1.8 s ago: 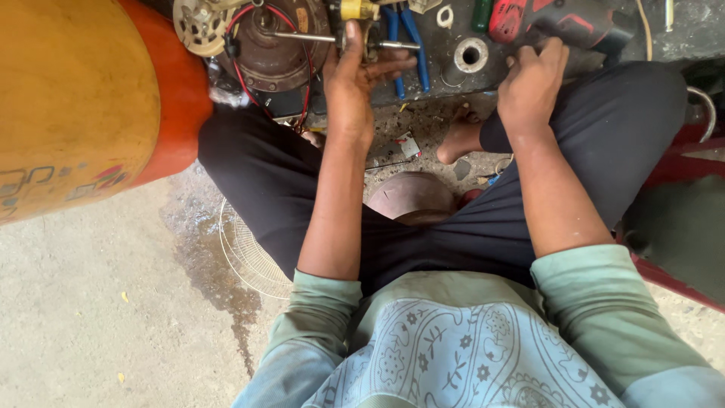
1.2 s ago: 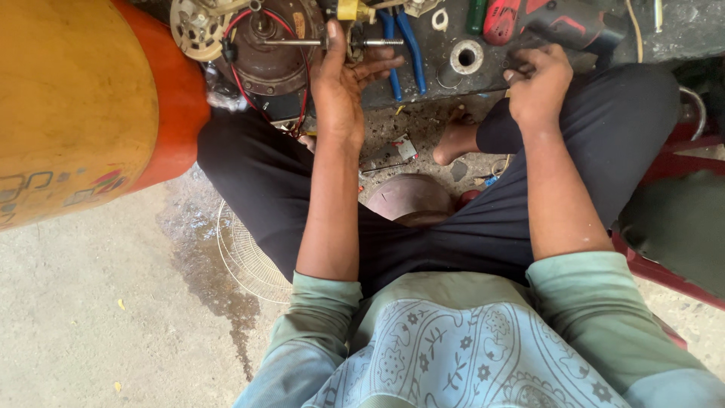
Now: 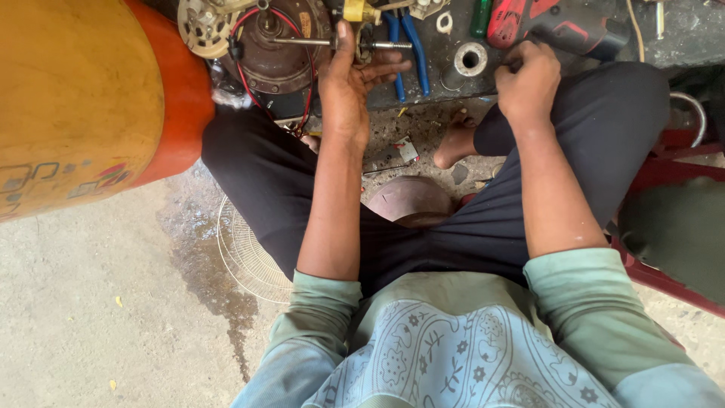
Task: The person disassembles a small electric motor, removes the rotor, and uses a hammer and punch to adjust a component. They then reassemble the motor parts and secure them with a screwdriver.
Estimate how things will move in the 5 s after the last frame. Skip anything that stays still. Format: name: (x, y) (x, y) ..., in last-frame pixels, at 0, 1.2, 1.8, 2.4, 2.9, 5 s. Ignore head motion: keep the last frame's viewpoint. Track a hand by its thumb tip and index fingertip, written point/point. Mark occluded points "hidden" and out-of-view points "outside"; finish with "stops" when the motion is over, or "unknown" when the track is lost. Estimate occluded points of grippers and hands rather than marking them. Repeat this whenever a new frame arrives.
motor rotor with steel shaft: (356, 43) (373, 45) (370, 46) (367, 44) (386, 47) (493, 8)
left hand: (340, 29)/(369, 27) (363, 30)/(390, 31) (361, 30)/(389, 34) (360, 31)/(388, 33) (387, 38)/(401, 48) outside
right hand: (509, 71)/(511, 63) (440, 62)/(439, 47) (427, 66)/(431, 55) (424, 67)/(426, 49) (413, 68)/(420, 50) outside

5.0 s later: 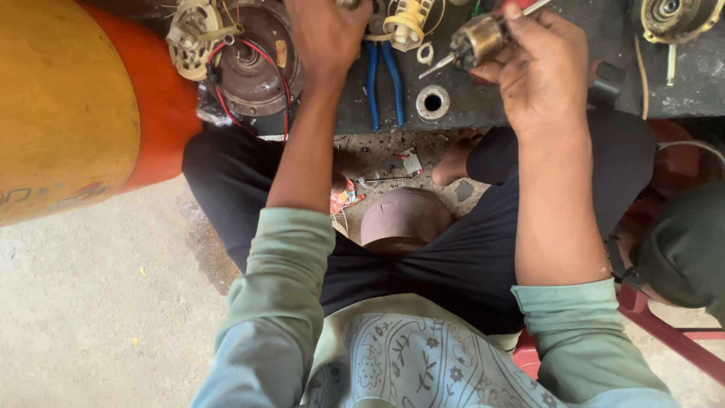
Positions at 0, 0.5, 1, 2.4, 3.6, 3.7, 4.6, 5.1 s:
motor rotor with steel shaft: (480, 40) (502, 28) (488, 35) (428, 64) (418, 71) (406, 73) (380, 82) (379, 88)
motor stator housing with copper windings: (349, 3) (342, 44) (325, 58) (316, 65) (319, 71) (320, 77) (333, 71) (331, 72)
left hand: outside (381, 56)/(311, 26) (360, 77)/(296, 30) (343, 93)/(298, 77) (344, 100)/(307, 80) (344, 105)/(304, 73) (362, 93)/(301, 70) (358, 96)/(297, 68)
right hand: (518, 8)/(503, 12) (539, 5)/outside (526, 8)/(507, 2) (452, 24)/(435, 21) (437, 30)/(423, 28) (421, 33)/(402, 37) (379, 41)/(374, 38) (382, 47)/(374, 51)

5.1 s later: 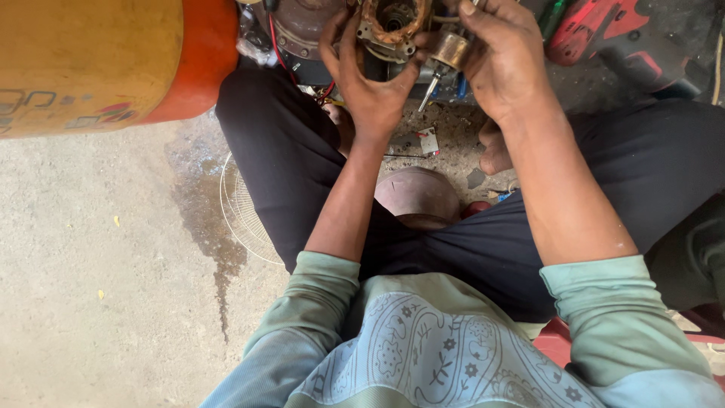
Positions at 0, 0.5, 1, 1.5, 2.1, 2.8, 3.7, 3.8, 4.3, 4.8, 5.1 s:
motor rotor with steel shaft: (451, 50) (451, 55) (453, 60) (481, 43) (437, 74) (440, 67) (438, 64) (439, 63) (466, 46) (439, 19) (409, 21)
motor stator housing with copper windings: (393, 24) (395, 21) (395, 23) (392, 35) (385, 37) (381, 34) (382, 32) (382, 32) (395, 30) (395, 32) (403, 36)
left hand: (414, 58)/(358, 12) (413, 61)/(360, 9) (414, 56)/(356, 9) (413, 65)/(354, 13) (420, 87)/outside (418, 82)/outside (415, 78)/outside (414, 75)/outside (402, 77)/outside (393, 74)/(379, 3) (403, 75)/(390, 3)
right hand: (469, 2)/(456, 5) (467, 9)/(450, 2) (465, 12)/(448, 6) outside (433, 30)/(424, 22) (436, 19)/(429, 16) (436, 17)/(427, 16) (438, 15)/(431, 15) outside (469, 9)/outside (419, 2)/outside

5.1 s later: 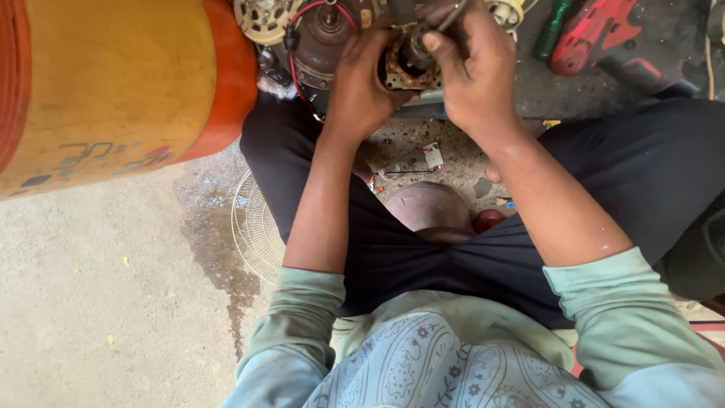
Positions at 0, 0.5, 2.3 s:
right hand: (429, 31)/(436, 26) (425, 45)/(430, 40) (472, 76)/(476, 73)

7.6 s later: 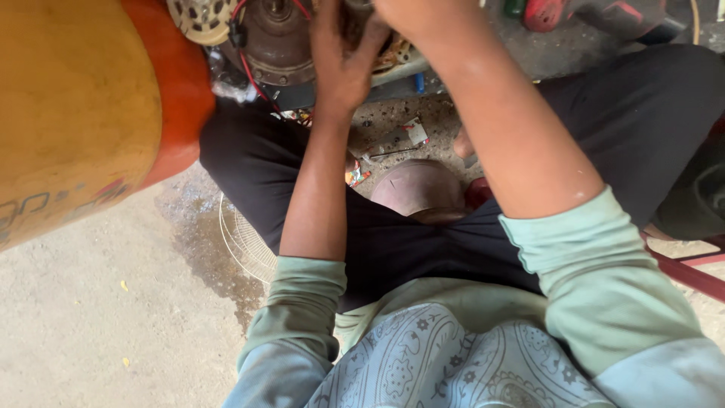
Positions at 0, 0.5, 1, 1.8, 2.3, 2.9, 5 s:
motor rotor with steel shaft: (357, 11) (351, 3) (339, 3) (351, 1) (352, 1) hidden hidden
motor stator housing with copper windings: (383, 45) (383, 45) (383, 45) (383, 45) (383, 45) hidden (372, 35)
left hand: (386, 14)/(366, 0) outside outside outside outside outside/(346, 1) (328, 8)/outside

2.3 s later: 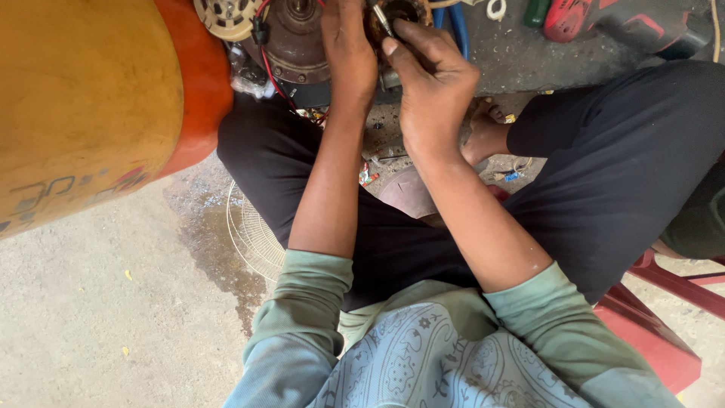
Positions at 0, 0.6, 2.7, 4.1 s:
motor rotor with steel shaft: (373, 3) hidden hidden (394, 6)
motor stator housing with copper windings: (400, 20) hidden (396, 37) (394, 37)
left hand: outside outside/(366, 4) (350, 9)/(377, 1) outside
right hand: (390, 44)/(397, 23) (366, 16)/(371, 5) unknown

